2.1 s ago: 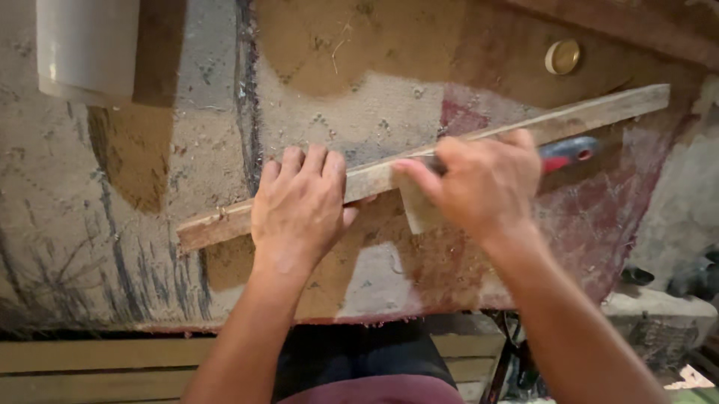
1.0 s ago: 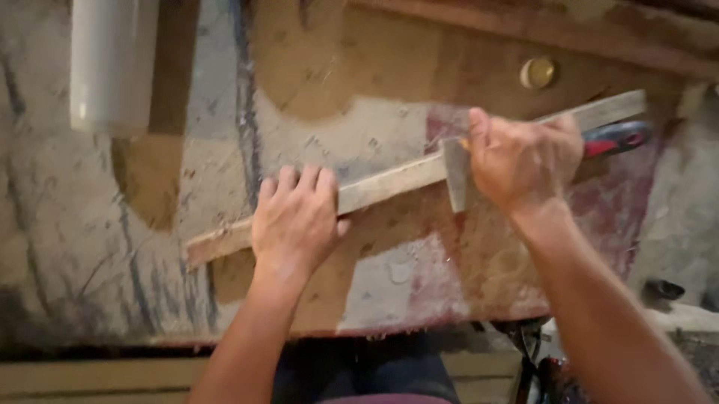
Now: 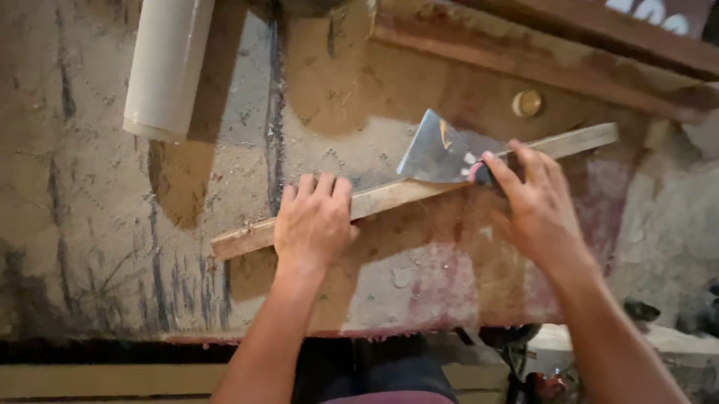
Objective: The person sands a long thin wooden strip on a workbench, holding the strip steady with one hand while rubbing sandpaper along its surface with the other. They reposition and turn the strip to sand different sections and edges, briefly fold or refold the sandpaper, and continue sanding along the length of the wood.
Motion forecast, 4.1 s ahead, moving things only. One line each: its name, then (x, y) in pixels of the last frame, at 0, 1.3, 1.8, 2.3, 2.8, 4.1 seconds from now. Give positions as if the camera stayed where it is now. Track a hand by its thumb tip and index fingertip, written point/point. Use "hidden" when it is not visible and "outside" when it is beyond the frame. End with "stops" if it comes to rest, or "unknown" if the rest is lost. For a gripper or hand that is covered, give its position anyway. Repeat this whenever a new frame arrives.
long thin wooden strip: (416, 190) (366, 170) (365, 170) (356, 166) (359, 165) (350, 154)
metal scraper with red and dark handle: (477, 171) (409, 240) (449, 269) (459, 281) (446, 274) (444, 267)
left hand: (352, 221)/(343, 194) (326, 159)/(339, 102) (345, 161)/(352, 122) (340, 155)/(350, 135) (345, 179)/(351, 134) (324, 146)/(324, 69)
right hand: (491, 203)/(490, 154) (402, 259)/(434, 206) (447, 296)/(429, 255) (444, 302)/(428, 263) (418, 279)/(416, 237) (399, 269)/(406, 224)

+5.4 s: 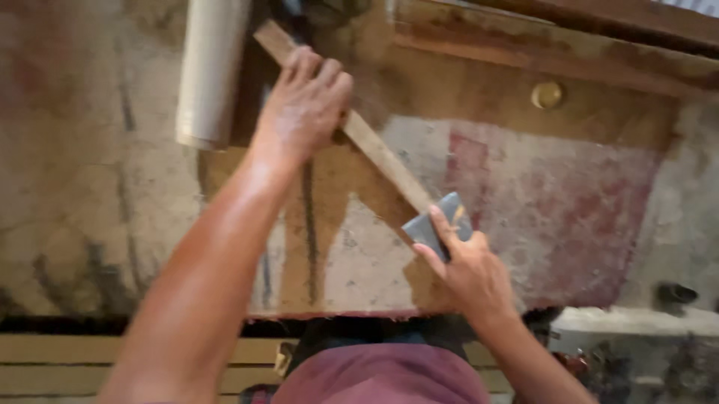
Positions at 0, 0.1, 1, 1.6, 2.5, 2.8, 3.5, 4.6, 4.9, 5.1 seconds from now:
long thin wooden strip: (376, 151) (374, 152) (378, 154) (380, 157) (384, 162) (398, 187) (420, 223) stops
metal scraper with red and dark handle: (461, 251) (460, 252) (438, 212) (453, 234) (449, 233) (446, 227) (438, 238) (456, 240) (460, 238) (458, 234)
left hand: (341, 107)/(340, 89) (337, 114)/(339, 85) (345, 134)/(352, 109) (343, 131)/(353, 110) (352, 144)/(350, 106) (358, 160)/(358, 132) (322, 217)/(309, 193) (305, 203)/(302, 185) (317, 218)/(304, 183) (317, 182)/(293, 164)
right hand: (426, 258)/(440, 220) (420, 253)/(433, 214) (399, 218)/(412, 176) (395, 219)/(407, 175) (406, 234)/(419, 194) (402, 234)/(409, 191) (397, 255)/(391, 212) (413, 259)/(409, 214) (417, 253)/(412, 210) (415, 252)/(412, 208)

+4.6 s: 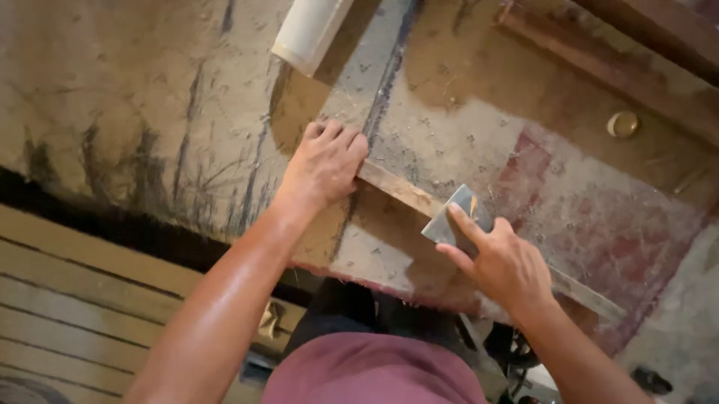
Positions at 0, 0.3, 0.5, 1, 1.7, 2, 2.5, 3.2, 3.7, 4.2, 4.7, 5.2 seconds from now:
long thin wooden strip: (461, 221) (458, 219) (460, 219) (450, 217) (426, 211) (436, 208) (437, 205) (436, 200) (428, 202) (451, 204) (451, 208) (453, 201)
metal scraper with red and dark handle: (491, 247) (494, 247) (495, 241) (484, 238) (418, 191) (434, 211) (457, 223) (438, 199) (437, 204) (436, 197) (422, 194) (388, 181)
left hand: (352, 169)/(358, 150) (360, 186)/(361, 148) (377, 150)/(361, 124) (352, 134)/(321, 116) (345, 129)/(324, 117) (341, 126)/(324, 123) (337, 127)/(322, 125) (334, 125)/(321, 125) (321, 116)/(296, 112) (495, 219)/(502, 193) (493, 212)/(486, 207) (498, 210)/(490, 208)
right hand: (441, 253)/(450, 210) (447, 250)/(454, 207) (446, 247)/(456, 204) (441, 241)/(449, 201) (385, 207)/(390, 167) (403, 221)/(407, 181) (419, 234)/(421, 192) (403, 221)/(396, 178) (395, 217)/(393, 171) (398, 207)/(398, 162) (365, 203)/(367, 153) (340, 190)/(346, 139)

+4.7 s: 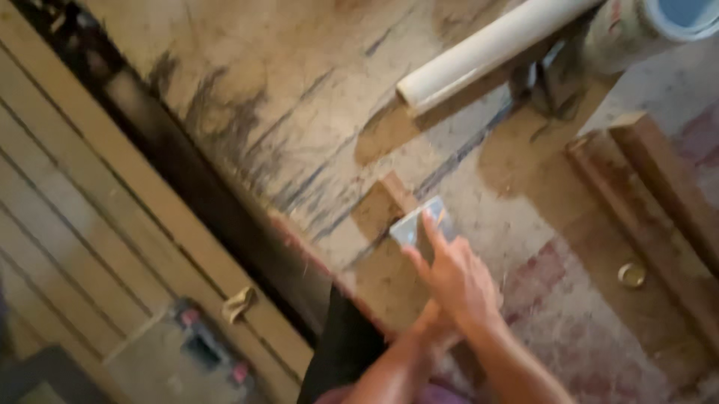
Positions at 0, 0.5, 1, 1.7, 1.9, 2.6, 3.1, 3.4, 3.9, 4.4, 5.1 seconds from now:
metal scraper with red and dark handle: (452, 260) (429, 235) (408, 204) (456, 279) (460, 277) (454, 197) (493, 356) (499, 351) (479, 315) (490, 333) (471, 312)
left hand: (503, 307)/(497, 300) (506, 309)/(498, 304) (509, 308)/(500, 304) (495, 288)/(486, 265) (496, 295)/(497, 264) (489, 326)/(488, 279) (449, 255)/(444, 232) (451, 255)/(435, 242) (433, 227)/(418, 208) (434, 226)/(415, 214) (432, 228)/(416, 219)
right hand: (399, 243)/(421, 204) (385, 223)/(410, 185) (365, 192)/(388, 153) (414, 276)/(431, 233) (412, 263)/(430, 224) (412, 186)/(430, 148) (457, 351)/(475, 309) (452, 336)/(474, 294) (442, 306)/(467, 268) (447, 318)/(471, 279) (438, 306)/(459, 268)

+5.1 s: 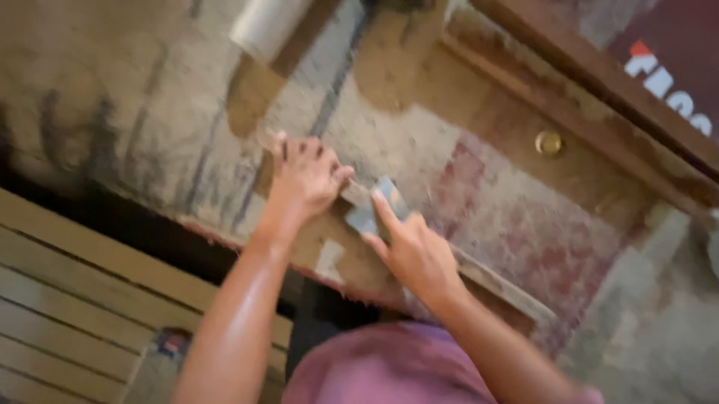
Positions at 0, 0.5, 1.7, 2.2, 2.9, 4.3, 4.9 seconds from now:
long thin wooden strip: (404, 222) (407, 223) (400, 225) (403, 227) (312, 194) stops
metal scraper with red and dark handle: (409, 238) (449, 267) (422, 260) (463, 294) (518, 283) (523, 295) (490, 279)
left hand: (349, 172)/(334, 170) (348, 166)/(336, 154) (300, 129)/(293, 124) (296, 124)/(290, 121) (317, 209)/(326, 193) (338, 184)/(333, 183) (349, 186)/(344, 184)
right hand: (377, 245)/(384, 201) (407, 271)/(417, 226) (362, 245)/(375, 192) (421, 288)/(443, 246) (470, 281)/(490, 230) (475, 303)/(480, 259) (444, 286)/(448, 239)

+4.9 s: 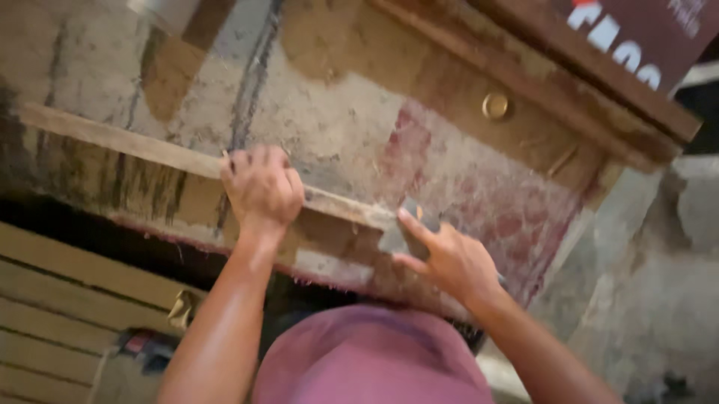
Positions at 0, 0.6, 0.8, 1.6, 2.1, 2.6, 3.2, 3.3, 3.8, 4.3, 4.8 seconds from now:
metal scraper with red and dark handle: (447, 251) (452, 253) (467, 264) (445, 256) (438, 264) (404, 234) (451, 251) (469, 249) (407, 240) (398, 245) (381, 208)
left hand: (295, 166)/(291, 165) (334, 191)/(325, 186) (334, 190)/(325, 187) (333, 190)/(325, 185) (335, 191)/(326, 187) (338, 191)/(329, 188) (357, 206)/(342, 183) (390, 257)/(391, 215) (305, 164)/(292, 160) (308, 173)/(298, 168) (307, 172)/(297, 169)
right hand: (402, 262)/(404, 214) (406, 264)/(410, 217) (410, 265)/(415, 217) (400, 262)/(411, 213) (381, 260)/(392, 210) (365, 244)/(379, 199) (407, 255)/(417, 208) (431, 242)/(454, 199) (365, 245)/(370, 198) (355, 244)/(373, 195) (337, 196)/(359, 158)

